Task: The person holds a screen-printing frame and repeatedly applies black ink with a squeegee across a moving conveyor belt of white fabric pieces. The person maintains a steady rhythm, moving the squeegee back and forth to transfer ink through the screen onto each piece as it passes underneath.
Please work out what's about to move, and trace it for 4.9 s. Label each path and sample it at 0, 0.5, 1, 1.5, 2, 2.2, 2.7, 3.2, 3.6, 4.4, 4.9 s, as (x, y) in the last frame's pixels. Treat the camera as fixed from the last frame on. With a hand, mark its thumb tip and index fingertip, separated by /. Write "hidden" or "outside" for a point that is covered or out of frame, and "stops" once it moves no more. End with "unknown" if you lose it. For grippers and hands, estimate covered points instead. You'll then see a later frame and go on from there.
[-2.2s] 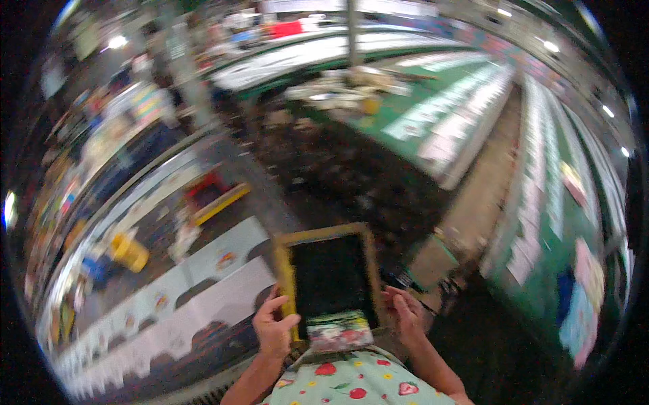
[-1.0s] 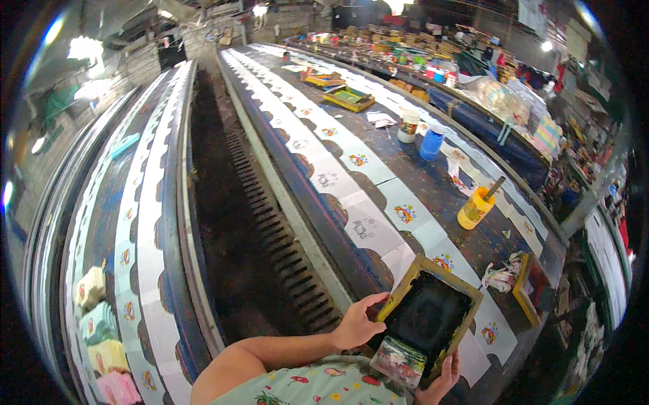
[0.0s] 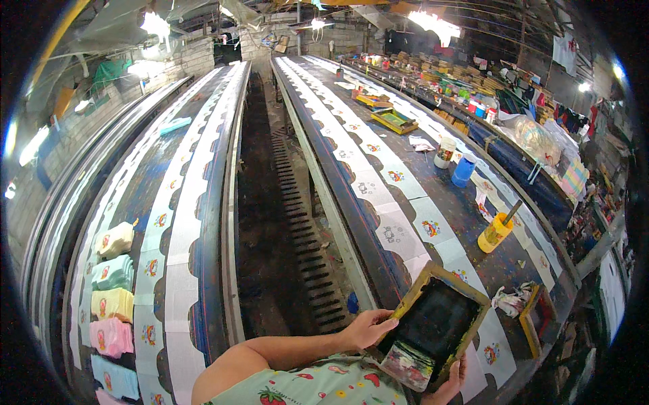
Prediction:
wooden screen-printing frame with black ink: (434, 325) (395, 267) (317, 198) (299, 172) (292, 145) (285, 138) (262, 120) (244, 117) (235, 109) (218, 110) (211, 110)
paint-stained squeegee: (409, 366) (381, 312) (316, 233) (304, 196) (296, 161) (289, 151) (267, 129) (254, 122) (249, 111) (233, 109) (227, 108)
left hand: (396, 323)/(396, 322) (355, 272)/(356, 277) (284, 207)/(289, 211) (273, 183)/(277, 188) (270, 153)/(273, 158) (265, 144)/(268, 149) (245, 128)/(248, 130) (234, 125)/(236, 127) (232, 113)/(232, 116) (221, 112)/(219, 115) (219, 108)/(217, 112)
right hand: (444, 372)/(457, 355) (430, 296)/(430, 286) (354, 214)/(355, 208) (331, 179)/(330, 175) (318, 148)/(318, 147) (309, 140)/(309, 139) (281, 119)/(281, 118) (262, 112)/(260, 112) (251, 105)/(248, 105) (231, 99)/(229, 100) (218, 99)/(213, 97)

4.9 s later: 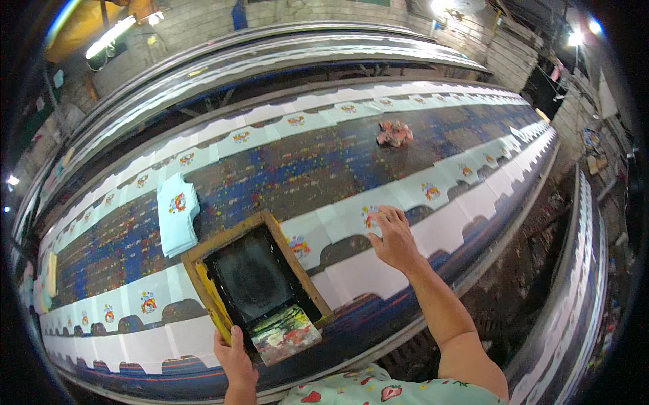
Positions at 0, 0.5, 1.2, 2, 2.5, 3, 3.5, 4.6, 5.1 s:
wooden screen-printing frame with black ink: (257, 281) (257, 276) (248, 283) (265, 381) outside outside outside hidden hidden
paint-stained squeegee: (285, 335) (296, 317) (292, 322) outside outside outside outside hidden hidden
crumpled pink stained rag: (393, 133) (394, 133) (374, 150) hidden hidden hidden outside hidden hidden
left hand: (235, 327)/(233, 323) (252, 319)/(250, 319) (247, 328)/(245, 329) (209, 401)/(208, 383) outside outside outside unknown
right hand: (372, 237)/(371, 214) (403, 151)/(406, 141) (374, 153)/(375, 146) (268, 325)/(254, 339) (225, 365)/(216, 375) (205, 367)/(203, 375) (153, 377)/(156, 382) (92, 392)/(97, 398) unknown

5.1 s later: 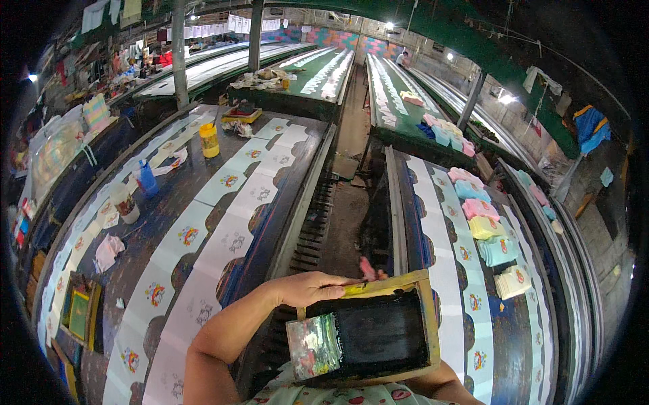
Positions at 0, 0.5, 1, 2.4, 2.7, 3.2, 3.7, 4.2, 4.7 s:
wooden screen-printing frame with black ink: (369, 331) (367, 223) (357, 176) (296, 187) (277, 170) (297, 134) (305, 130) (295, 141) (295, 146)
paint-stained squeegee: (313, 346) (329, 238) (331, 192) (330, 194) (306, 177) (322, 140) (327, 137) (318, 147) (317, 150)
crumpled pink stained rag: (369, 269) hidden hidden (219, 134) stops
left hand: (344, 293)/(353, 282) (349, 192)/(352, 193) (336, 156)/(341, 158) (308, 194)/(295, 200) (292, 181)/(279, 186) (309, 144)/(294, 149) (317, 140)/(303, 142) (307, 152)/(295, 154) (308, 154)/(296, 156)
right hand: (393, 293)/(378, 286) (388, 215)/(375, 212) (379, 167)/(369, 166) (251, 114)/(247, 117) (296, 142)/(289, 146) (320, 130)/(313, 128) (325, 127)/(319, 125) (315, 137)/(308, 135) (314, 142)/(306, 140)

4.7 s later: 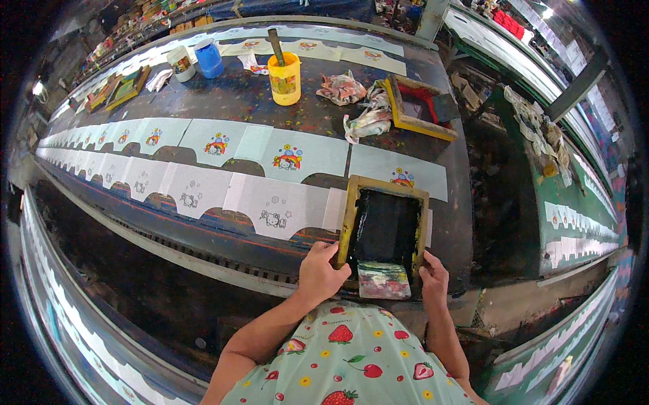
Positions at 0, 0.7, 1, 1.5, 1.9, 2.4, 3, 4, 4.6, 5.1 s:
wooden screen-printing frame with black ink: (384, 233) (382, 235) (379, 234) (379, 238) (376, 237) (376, 235) (328, 226) (277, 272) (285, 272) (224, 280)
paint-stained squeegee: (384, 280) (374, 270) (379, 270) (387, 200) (373, 256) (372, 281) (323, 292) (294, 332) (303, 333) (255, 334)
left hand: (346, 266)/(338, 242) (337, 257)/(344, 231) (332, 254)/(340, 234) (332, 253)/(337, 239) (331, 253)/(337, 238) (338, 252)/(340, 230) (269, 258)/(269, 248) (233, 319)/(229, 313) (241, 320)/(236, 313) (209, 328)/(199, 323)
right hand: (420, 269)/(422, 253) (394, 289)/(384, 271) (401, 275)/(389, 264) (407, 209)/(393, 198) (390, 270)/(378, 255) (397, 292)/(408, 269) (371, 324)/(372, 292) (361, 343)/(343, 314) (368, 343)/(352, 315) (316, 334)/(292, 308)

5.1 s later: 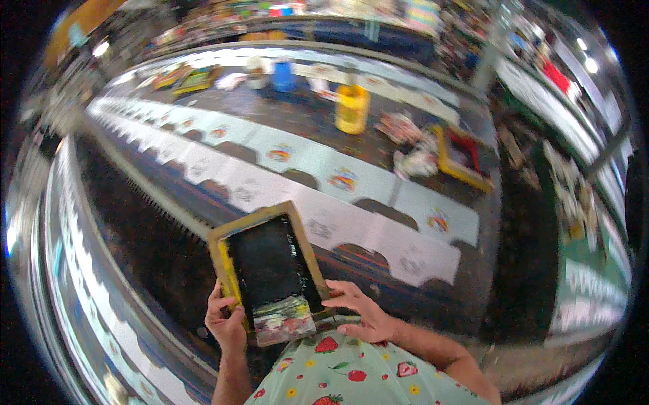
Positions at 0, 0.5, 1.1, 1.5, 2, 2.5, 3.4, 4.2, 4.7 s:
wooden screen-printing frame with black ink: (271, 268) (176, 281) (147, 344) (170, 390) outside outside stops
paint-stained squeegee: (283, 321) (209, 318) (173, 344) (184, 372) outside outside outside outside outside
left hand: (239, 308)/(233, 300) (181, 323)/(172, 318) (175, 370)/(167, 371) (207, 402)/(201, 404) outside outside outside outside outside
right hand: (338, 330)/(325, 303) (247, 302)/(233, 280) (162, 304)/(160, 304) (155, 339)/(158, 345) outside outside outside outside outside

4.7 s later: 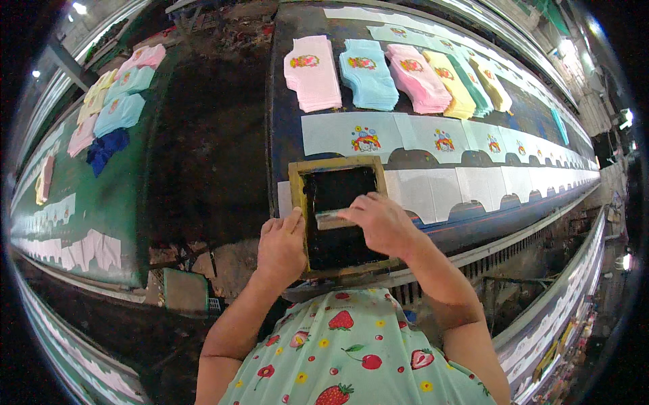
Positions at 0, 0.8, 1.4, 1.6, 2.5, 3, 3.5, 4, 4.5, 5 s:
wooden screen-printing frame with black ink: (343, 216) (340, 215) (422, 204) (436, 200) (433, 197) (434, 200) (433, 201) (430, 202) (427, 202) (437, 198)
paint-stained squeegee: (338, 218) (344, 262) (426, 248) (440, 245) (439, 243) (436, 192) (428, 168) (430, 195) (437, 244) (441, 244)
left hand: (297, 241)/(300, 219) (299, 240)/(301, 221) (387, 230)/(392, 221) (403, 228)/(408, 218) (403, 227)/(404, 209) (408, 225)/(404, 206) (403, 226)/(400, 208) (398, 227)/(398, 208) (397, 229)/(396, 206) (400, 229)/(407, 216)
right hand: (364, 223)/(344, 215) (379, 268)/(383, 243) (455, 255)/(456, 236) (467, 252)/(467, 234) (451, 253)/(443, 243) (455, 196)/(444, 188) (447, 173)/(433, 163) (449, 201)/(434, 192) (445, 262)/(439, 247) (468, 250)/(470, 234)

